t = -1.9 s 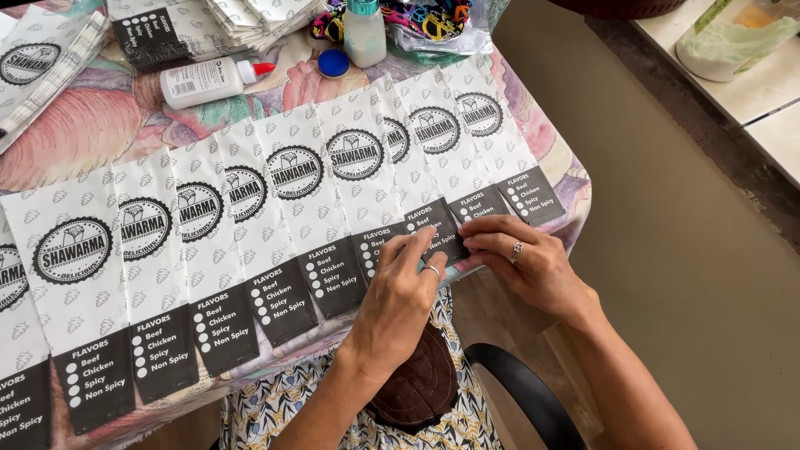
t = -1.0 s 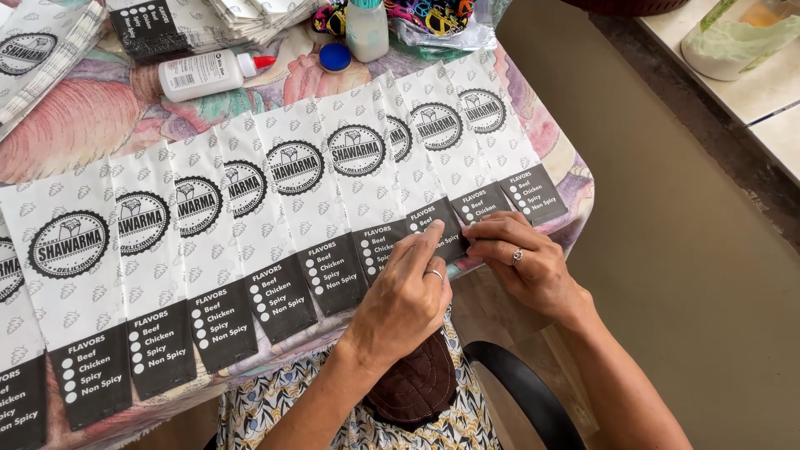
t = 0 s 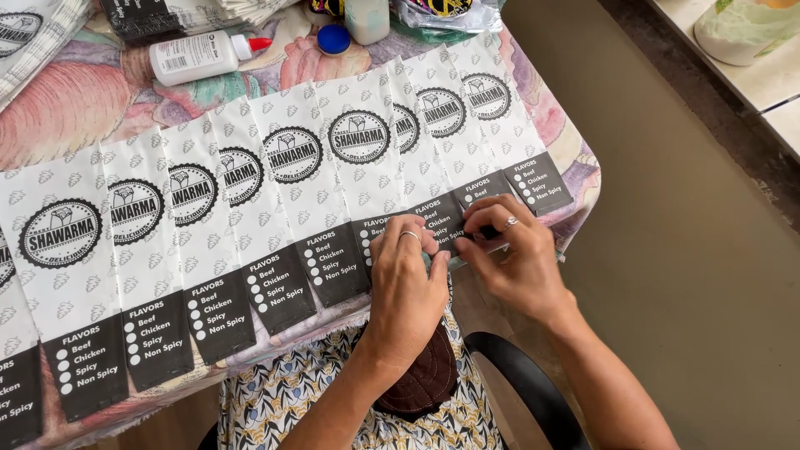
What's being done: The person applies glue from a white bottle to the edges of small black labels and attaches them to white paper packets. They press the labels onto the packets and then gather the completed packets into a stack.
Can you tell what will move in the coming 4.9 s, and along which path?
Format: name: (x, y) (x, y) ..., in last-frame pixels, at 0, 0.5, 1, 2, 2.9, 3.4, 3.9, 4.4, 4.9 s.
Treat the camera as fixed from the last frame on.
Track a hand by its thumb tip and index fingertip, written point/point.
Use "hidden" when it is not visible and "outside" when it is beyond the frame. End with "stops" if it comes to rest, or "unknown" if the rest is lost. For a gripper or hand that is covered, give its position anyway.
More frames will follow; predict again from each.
shawarma paper packet: (366, 172) (366, 172) (366, 172) (361, 175) (363, 180) (363, 181) (363, 181) (357, 181) (353, 185)
left hand: (446, 255)/(434, 260) (454, 253)/(440, 248) (435, 258)/(444, 245) (393, 287)/(387, 269) (394, 279)/(382, 279) (393, 276)/(368, 266) (402, 268)/(377, 262) (390, 285)/(380, 268) (341, 311)/(328, 288)
right hand: (455, 241)/(468, 236) (463, 234)/(465, 228) (469, 233)/(464, 226) (431, 275)/(418, 271) (423, 267)/(426, 265) (399, 265)/(410, 254) (421, 256)/(416, 258) (420, 250)/(412, 247) (369, 292)/(358, 282)

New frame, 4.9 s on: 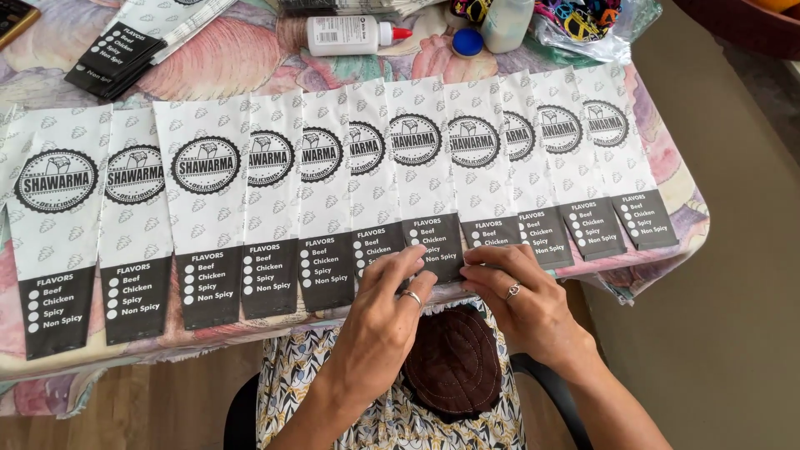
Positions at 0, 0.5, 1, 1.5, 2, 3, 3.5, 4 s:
shawarma paper packet: (421, 177) (418, 175) (418, 174) (423, 186) (424, 187) (421, 186) (421, 189) (419, 195)
left hand: (432, 295)/(429, 269) (426, 289)/(429, 271) (434, 283)/(429, 268) (436, 298)/(426, 286) (436, 287)/(421, 280) (433, 289)/(422, 273) (422, 287)/(427, 272) (421, 285)/(428, 261)
right hand: (472, 281)/(464, 270) (475, 271)/(466, 264) (472, 276)/(464, 271) (471, 288)/(469, 284) (463, 279)/(471, 277) (453, 274)/(452, 261) (456, 275)/(454, 258) (459, 277)/(454, 262)

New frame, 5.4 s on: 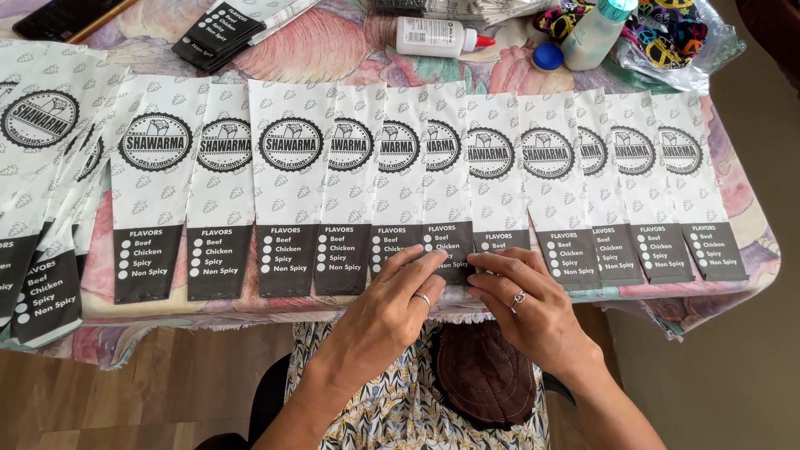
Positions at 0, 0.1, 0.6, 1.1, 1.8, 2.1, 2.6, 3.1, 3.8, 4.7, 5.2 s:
left hand: (428, 301)/(438, 279) (430, 304)/(439, 280) (441, 302)/(435, 288) (442, 288)/(426, 284) (433, 277)/(429, 272) (425, 278)/(432, 272) (488, 378)/(484, 355) (476, 377)/(477, 370) (471, 366)/(449, 374) (375, 301)/(383, 284) (381, 305)/(382, 280)
right hand: (474, 291)/(472, 279) (476, 292)/(473, 286) (472, 297)/(471, 293) (466, 287)/(474, 281) (473, 284)/(467, 270) (455, 283)/(463, 266) (505, 361)/(506, 348) (501, 382)/(497, 378) (537, 364)/(530, 363) (410, 302)/(412, 283) (413, 298)/(409, 293)

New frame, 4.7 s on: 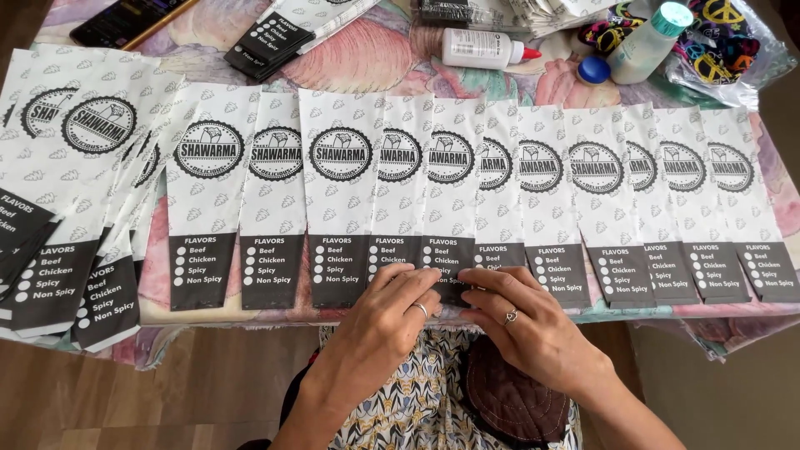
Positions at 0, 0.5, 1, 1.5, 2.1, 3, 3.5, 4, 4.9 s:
shawarma paper packet: (449, 198) (450, 201) (451, 201) (450, 202) (450, 202) (432, 210) (447, 197) stops
shawarma paper packet: (396, 196) (396, 196) (396, 196) (396, 196) (396, 196) (383, 201) (382, 201) (379, 202) (395, 203)
left hand: (422, 315)/(432, 298) (430, 318)/(433, 293) (438, 304)/(430, 297) (429, 294)/(424, 291) (426, 290)/(422, 282) (373, 319)/(363, 288) (343, 313)/(332, 286) (320, 311)/(310, 287) (369, 315)/(365, 295)
right hand: (463, 318)/(466, 298) (468, 314)/(465, 309) (466, 303)/(471, 305) (461, 297)/(462, 292) (455, 295)/(460, 284) (411, 325)/(413, 309) (390, 319)/(395, 307) (371, 319)/(371, 305) (409, 319)/(410, 317)

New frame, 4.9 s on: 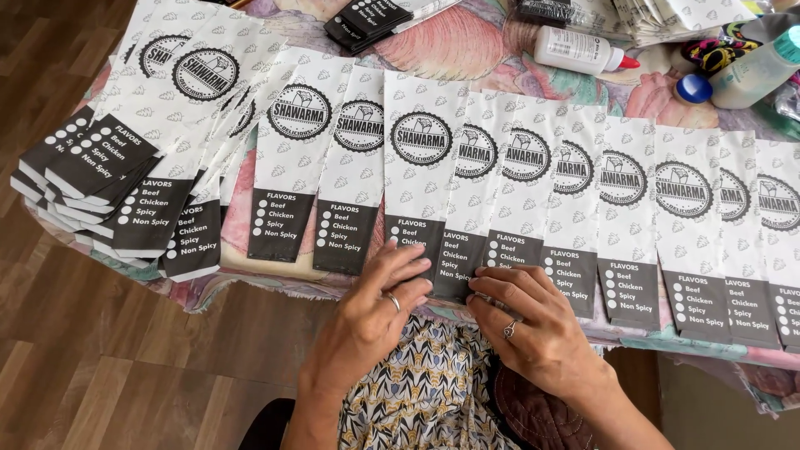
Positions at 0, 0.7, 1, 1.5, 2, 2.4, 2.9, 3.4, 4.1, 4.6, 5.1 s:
brown quilted cloth pad: (531, 410) (531, 410) (531, 410) (531, 410) (531, 410) (531, 410) (531, 410) (542, 408) (533, 401) (547, 391) (508, 404)
left hand: (426, 299)/(428, 279) (439, 306)/(438, 288) (433, 300)/(430, 285) (437, 285)/(426, 289) (423, 284)/(410, 273) (433, 279)/(403, 266) (420, 279)/(409, 274) (518, 379)/(512, 383) (515, 397)/(517, 405) (527, 371)/(498, 379) (375, 282)/(374, 266)
right hand: (468, 310)/(471, 308) (465, 312)/(472, 299) (468, 303)/(471, 300) (466, 291)/(475, 298) (467, 293)/(468, 280) (473, 291)/(472, 280) (467, 289)/(464, 271) (547, 372)/(552, 356) (549, 415)/(553, 425) (582, 410)/(580, 412) (415, 310)/(418, 284)

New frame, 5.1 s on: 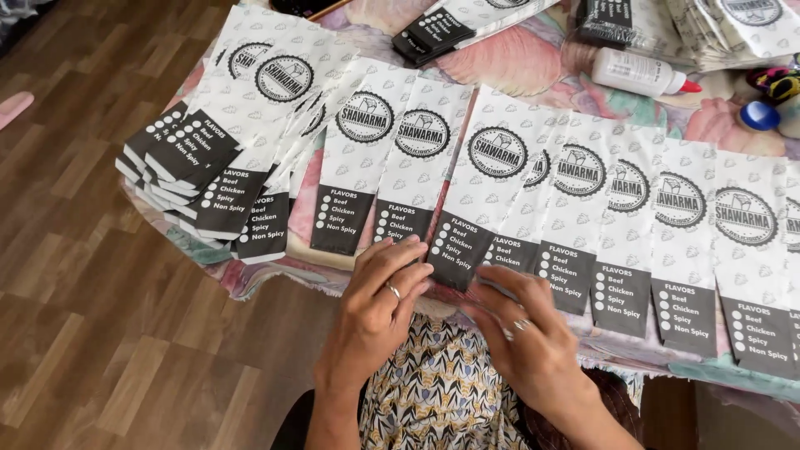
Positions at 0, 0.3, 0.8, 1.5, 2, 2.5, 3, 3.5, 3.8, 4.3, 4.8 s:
left hand: (430, 281)/(432, 265) (431, 281)/(439, 258) (433, 282)/(437, 272) (438, 271)/(430, 271) (424, 263)/(426, 252) (429, 268)/(426, 246) (374, 266)/(375, 246) (375, 262)/(377, 256) (376, 261)/(374, 267) (383, 257)/(368, 253) (392, 253)/(369, 240)
right hand: (466, 312)/(473, 287) (456, 296)/(463, 281) (470, 290)/(466, 289) (468, 279)/(469, 277) (465, 283)/(461, 267) (457, 275)/(463, 263) (453, 276)/(446, 260) (404, 274)/(410, 272) (409, 270)/(412, 277) (407, 265)/(412, 265) (410, 268)/(408, 263)

